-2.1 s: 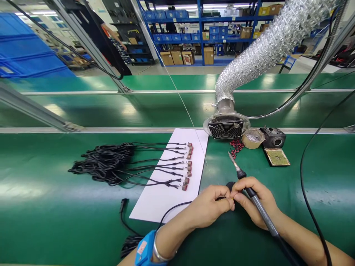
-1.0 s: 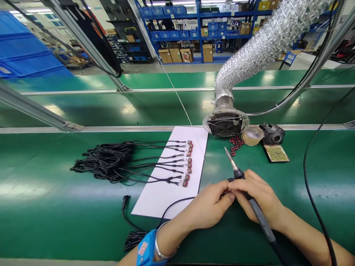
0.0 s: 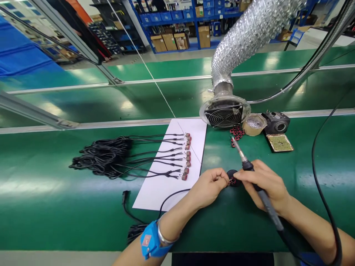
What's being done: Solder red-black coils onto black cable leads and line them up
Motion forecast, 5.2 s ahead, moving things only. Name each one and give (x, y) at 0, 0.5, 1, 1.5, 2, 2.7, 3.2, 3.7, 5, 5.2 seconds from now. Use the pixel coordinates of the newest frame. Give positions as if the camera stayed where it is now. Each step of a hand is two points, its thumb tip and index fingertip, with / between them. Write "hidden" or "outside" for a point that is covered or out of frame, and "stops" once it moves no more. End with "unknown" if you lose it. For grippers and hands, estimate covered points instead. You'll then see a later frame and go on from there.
soldering iron: (258, 188) (287, 196) (284, 194) (281, 199) (284, 210) (260, 188) (249, 192) (249, 193) (248, 195) (247, 197)
black cable with bundled end: (160, 211) (161, 212) (162, 209) (162, 209) (162, 209) (163, 207) stops
thin silver solder wire: (166, 102) (168, 110) (169, 113) (170, 114) (171, 114) (172, 113) (175, 113) (172, 113) (174, 113) (171, 114)
left hand: (228, 181)/(227, 185) (226, 180)/(224, 184) (226, 180)/(224, 185) (227, 179)/(224, 185) (227, 180)/(224, 186) (229, 180)/(226, 188) (229, 180)/(226, 191) (229, 181)/(228, 191) (227, 182)/(224, 191) (227, 183)/(224, 192)
right hand: (245, 179)/(235, 177) (263, 190)/(256, 183) (262, 188)/(255, 184) (260, 193)/(251, 187) (260, 200)/(249, 193) (244, 180)/(237, 172) (236, 183)/(226, 179) (237, 184)/(225, 178) (237, 186)/(224, 180) (236, 186)/(223, 183)

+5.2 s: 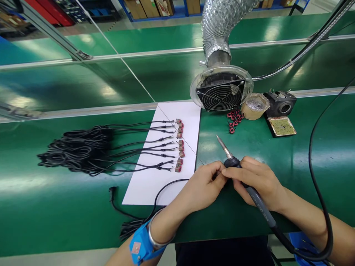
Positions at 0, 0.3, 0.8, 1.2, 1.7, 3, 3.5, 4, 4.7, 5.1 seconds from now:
soldering iron: (250, 188) (257, 188) (305, 205) (300, 206) (297, 216) (253, 185) (253, 183) (252, 190) (258, 171) (251, 169)
left hand: (226, 173)/(223, 182) (226, 171)/(222, 181) (225, 172)/(224, 181) (227, 170)/(224, 181) (228, 171)/(224, 181) (229, 170)/(224, 183) (230, 169)/(226, 180) (235, 172)/(228, 180) (230, 168)/(226, 173) (228, 165)/(226, 173)
right hand: (236, 177)/(223, 175) (244, 174)/(230, 173) (275, 196)/(267, 186) (271, 196)/(261, 189) (269, 205)/(257, 196) (238, 172)/(228, 174) (239, 175)/(229, 170) (241, 179)/(228, 175) (243, 163)/(239, 158) (234, 172)/(236, 159)

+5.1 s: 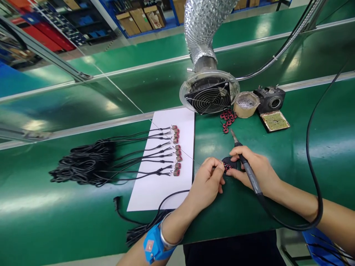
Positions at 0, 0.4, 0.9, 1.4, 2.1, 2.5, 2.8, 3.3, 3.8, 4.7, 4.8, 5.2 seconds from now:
soldering iron: (247, 166) (244, 170) (257, 169) (294, 173) (290, 179) (296, 181) (296, 179) (296, 177) (295, 175) (246, 169) (248, 169) (255, 159)
red-black coil: (227, 168) (228, 165) (229, 164) (229, 165) (229, 163) (229, 163) (229, 163) (228, 165) (229, 164) (228, 166) (229, 166) (242, 166)
thin silver solder wire: (137, 106) (136, 108) (143, 105) (145, 110) (147, 113) (147, 114) (148, 113) (146, 112) (143, 111) (134, 99) stops
left hand: (224, 164)/(222, 172) (226, 165)/(225, 172) (229, 163)/(224, 172) (228, 163)/(226, 171) (229, 163)/(227, 171) (229, 164)/(227, 172) (228, 163)/(226, 172) (222, 163)/(224, 171) (225, 164)/(223, 173) (224, 175)/(225, 165) (224, 173)/(226, 165) (227, 175)/(229, 173)
right hand: (231, 170)/(231, 157) (231, 167)/(229, 164) (242, 164)/(237, 157) (267, 169)/(260, 166) (267, 177)/(258, 173) (272, 176)/(262, 172) (271, 174)/(261, 168) (271, 170)/(262, 164) (270, 168)/(262, 160) (231, 167)/(228, 164) (232, 167)/(230, 164) (240, 171)/(237, 154)

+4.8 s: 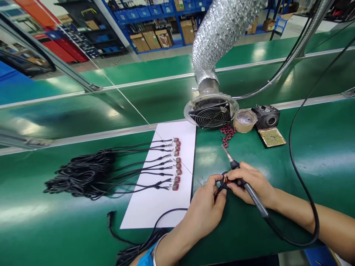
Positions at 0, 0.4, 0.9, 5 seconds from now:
soldering iron: (247, 185) (254, 175) (255, 176) hidden
red-black coil: (228, 181) (241, 182) (239, 186) hidden
left hand: (223, 189)/(225, 179) (226, 191)/(228, 188) (227, 193)/(230, 189) unknown
right hand: (231, 182)/(229, 179) (239, 187)/(236, 169) (236, 197)/(236, 172) unknown

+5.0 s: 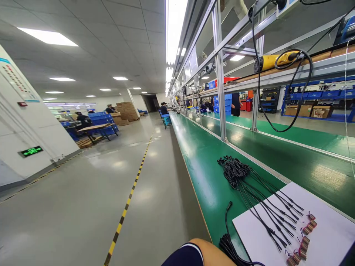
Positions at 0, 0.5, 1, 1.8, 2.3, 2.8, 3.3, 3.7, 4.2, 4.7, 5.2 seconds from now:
black cable with bundled end: hidden hidden (251, 265) outside outside outside outside outside outside outside outside

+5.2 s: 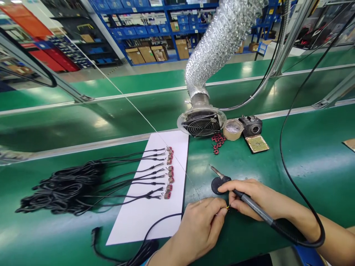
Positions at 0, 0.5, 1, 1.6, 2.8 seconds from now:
soldering iron: (246, 198) (246, 200) (247, 203) (249, 207) (253, 196)
right hand: (232, 203)/(218, 193) (235, 206)/(219, 195) (237, 206)/(219, 197) (235, 207)/(219, 202) (235, 203)/(223, 191)

